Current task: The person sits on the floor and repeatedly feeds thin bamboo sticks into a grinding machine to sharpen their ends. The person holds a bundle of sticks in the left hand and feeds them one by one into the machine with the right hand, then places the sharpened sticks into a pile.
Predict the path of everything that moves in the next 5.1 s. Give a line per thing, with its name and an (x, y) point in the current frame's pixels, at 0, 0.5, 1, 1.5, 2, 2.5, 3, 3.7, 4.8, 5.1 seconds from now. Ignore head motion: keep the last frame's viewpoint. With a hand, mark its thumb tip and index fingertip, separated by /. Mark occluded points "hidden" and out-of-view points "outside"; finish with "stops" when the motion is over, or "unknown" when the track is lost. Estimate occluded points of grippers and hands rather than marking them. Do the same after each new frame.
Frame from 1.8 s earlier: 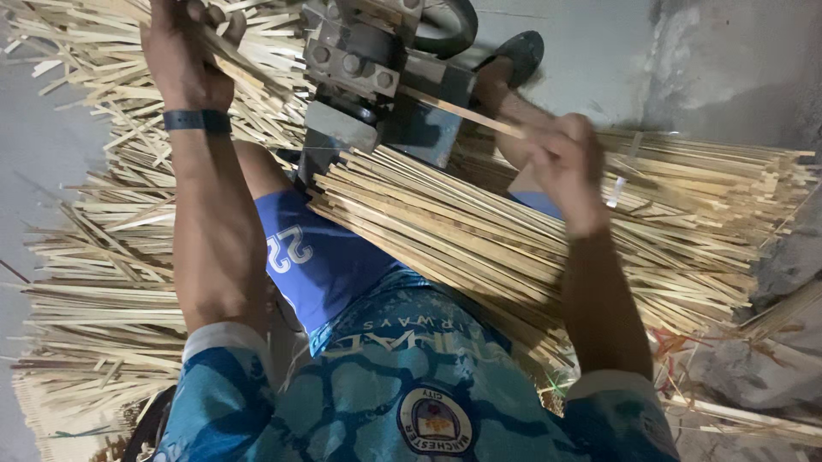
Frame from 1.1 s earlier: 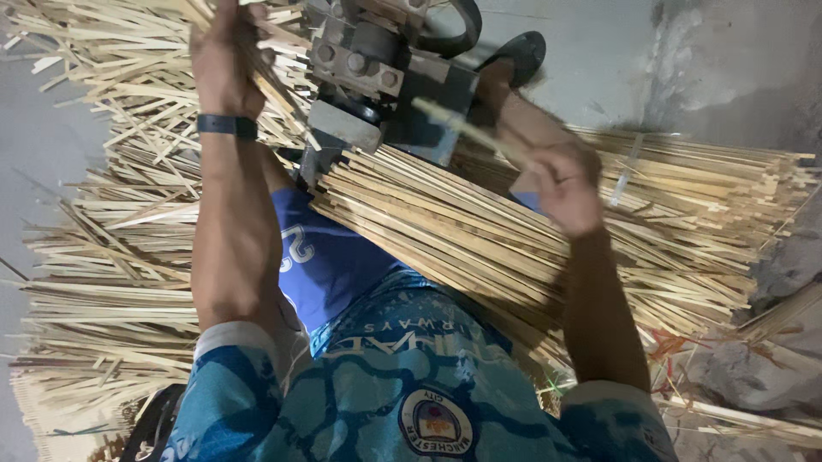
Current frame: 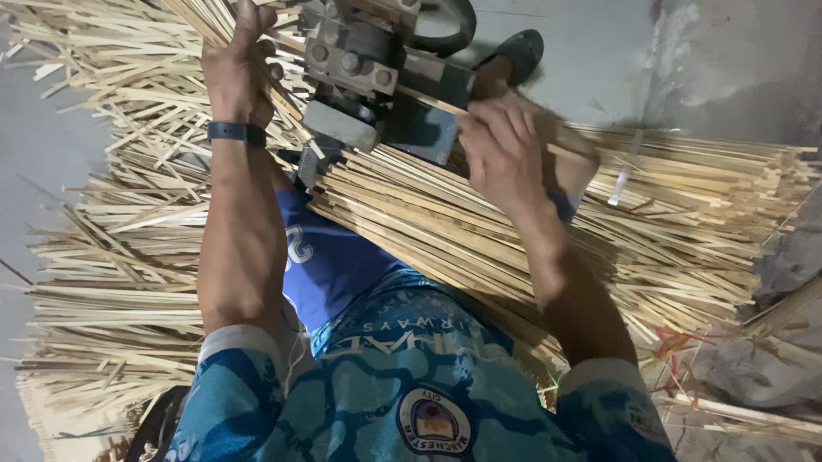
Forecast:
bundle of bamboo sticks: (244, 59) (248, 66) (244, 65) (248, 64) (230, 66) (246, 68) (230, 64) (217, 59) (226, 58) (242, 60)
thin bamboo stick: hidden (492, 170) (474, 116) hidden hidden hidden hidden hidden hidden hidden
thin bamboo stick: hidden hidden hidden (504, 164) (472, 116) hidden hidden hidden hidden hidden
left hand: (246, 8)/(250, 11) outside/(233, 10) (231, 3)/(233, 14) (232, 3)/(243, 14) (213, 4)/(223, 19) (231, 6)/(239, 18) (224, 3)/(232, 17) outside/(207, 9) (216, 2)/(220, 11) (241, 2)/(253, 8)
right hand: (468, 142)/(464, 126) (508, 174)/(502, 171) (505, 126)/(496, 125) (544, 170)/(540, 169) (462, 149)/(462, 135) (512, 175)/(513, 173) (522, 131)/(516, 131) (557, 146)/(568, 151) (503, 142)/(494, 127) (480, 193)/(478, 190)

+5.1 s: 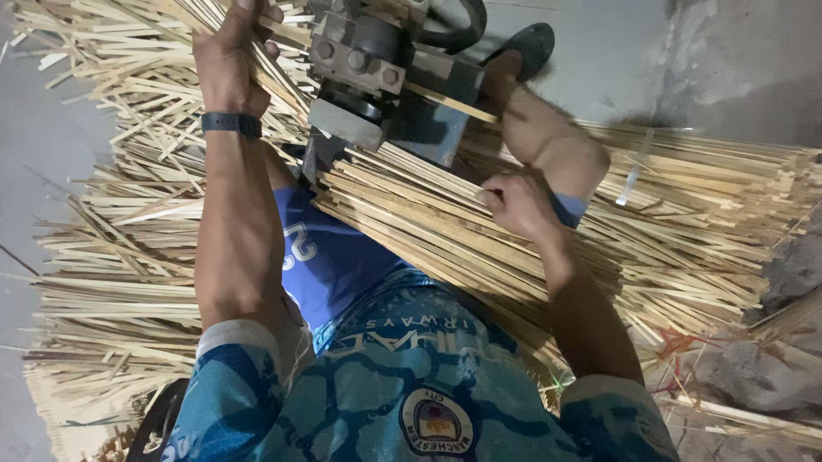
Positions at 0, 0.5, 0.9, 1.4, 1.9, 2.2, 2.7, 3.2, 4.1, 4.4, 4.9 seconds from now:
bundle of bamboo sticks: (247, 54) (206, 44) (244, 49) (208, 40) (248, 48) (212, 35) (233, 44) (193, 35) (211, 49) (224, 44) (235, 42)
thin bamboo stick: hidden hidden hidden hidden hidden (512, 132) (471, 112) hidden hidden hidden hidden
thin bamboo stick: hidden hidden hidden hidden hidden hidden hidden hidden (521, 130) (459, 108) hidden
left hand: outside outside (253, 2)/(261, 2) outside outside outside/(214, 1) (250, 1)/(253, 0) outside/(190, 0) outside (229, 3)/(226, 2) outside/(244, 2)
right hand: (486, 192)/(484, 188) (534, 137)/(546, 128) (492, 183)/(493, 180) (528, 136)/(525, 127) (497, 180)/(497, 182) (560, 143)/(564, 147) (486, 174)/(489, 162) (572, 144)/(571, 144) (560, 140)/(563, 140) (470, 146)/(468, 138) (498, 183)/(497, 178)

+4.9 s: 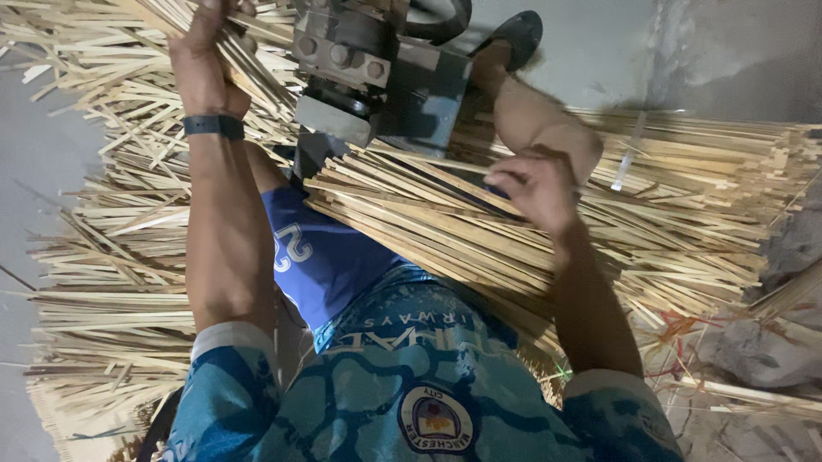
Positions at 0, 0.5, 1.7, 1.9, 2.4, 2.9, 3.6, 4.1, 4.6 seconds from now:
bundle of bamboo sticks: (218, 45) (194, 33) (145, 79) (166, 92) (215, 142) (49, 276) hidden hidden hidden
thin bamboo stick: (469, 167) (473, 109) hidden hidden hidden hidden hidden hidden hidden
thin bamboo stick: hidden hidden hidden hidden hidden hidden hidden (316, 68) (402, 148)
left hand: outside/(225, 3) (215, 7)/(213, 2) (196, 81)/(174, 76) (262, 130)/(236, 119) (282, 179)/(235, 156) (132, 266)/(81, 276) (186, 270)/(118, 315) (315, 66)/(311, 48) (446, 276)/(460, 262)
right hand: (492, 175)/(490, 169) (489, 126)/(485, 106) (441, 126)/(451, 97) (250, 144)/(188, 119) (212, 96)/(179, 66) (310, 58)/(285, 51) (504, 137)/(512, 134) (512, 183)/(515, 176) (441, 198)/(416, 176)

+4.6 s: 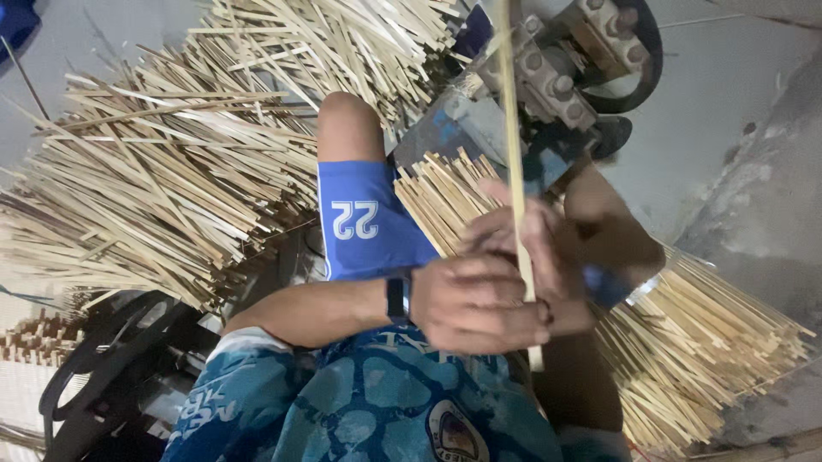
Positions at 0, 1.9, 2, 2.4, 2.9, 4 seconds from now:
right hand: (513, 238)/(499, 207) (526, 265)/(527, 256) (529, 268)/(532, 259) (567, 281)/(573, 274) (641, 265)/(643, 264) (631, 247)/(632, 244)

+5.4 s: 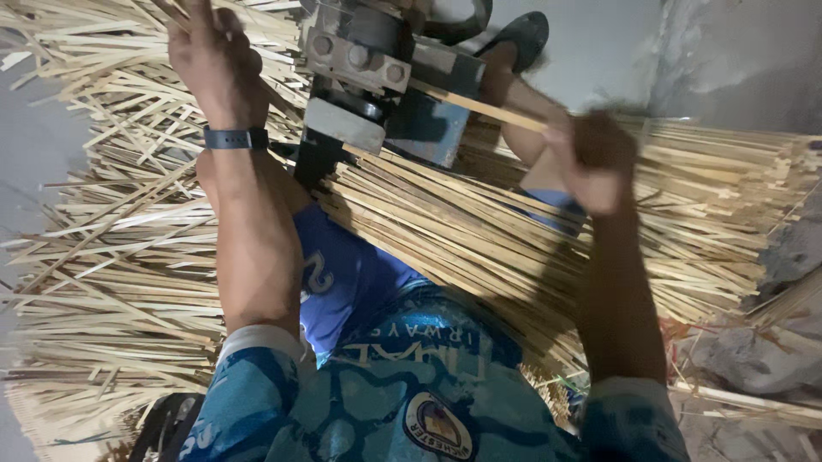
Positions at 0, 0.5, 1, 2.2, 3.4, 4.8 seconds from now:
bundle of bamboo sticks: (225, 58) hidden hidden (236, 45) (227, 52) (238, 53)
left hand: outside/(200, 12) outside outside/(192, 4) outside/(233, 1) outside outside/(219, 3)
right hand: (551, 139)/(551, 141) (498, 189)/(500, 186) (512, 197)/(512, 189) (473, 178)/(478, 168) (522, 186)/(520, 186) (547, 159)/(547, 158)

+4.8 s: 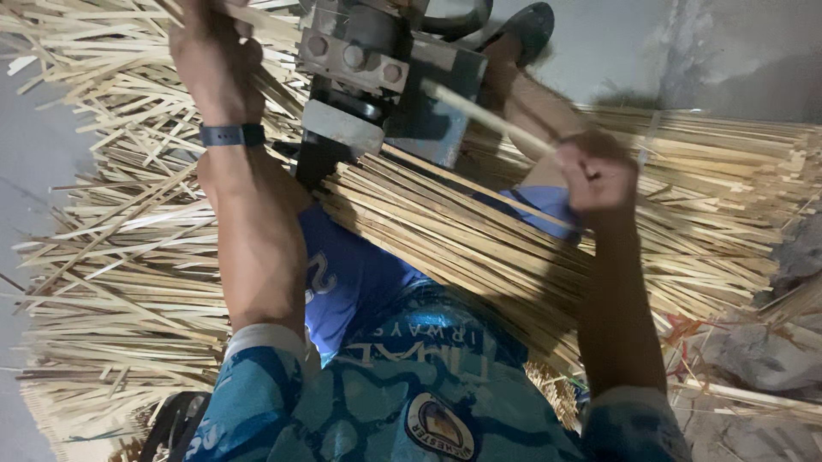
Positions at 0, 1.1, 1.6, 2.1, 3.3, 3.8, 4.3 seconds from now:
bundle of bamboo sticks: (238, 54) (196, 49) (233, 52) (208, 51) (209, 49) (212, 55) (245, 56)
thin bamboo stick: hidden hidden (469, 187) (515, 112) hidden hidden hidden
thin bamboo stick: hidden hidden hidden hidden (504, 152) (494, 115) hidden
left hand: outside/(218, 4) outside outside/(229, 9) outside outside/(192, 11) outside/(197, 6) outside/(245, 12)
right hand: (552, 156)/(552, 154) (558, 136)/(562, 127) (497, 200)/(498, 197) (548, 123)/(551, 126) (550, 159)/(542, 160) (506, 117)/(508, 115) (516, 147)/(522, 143)

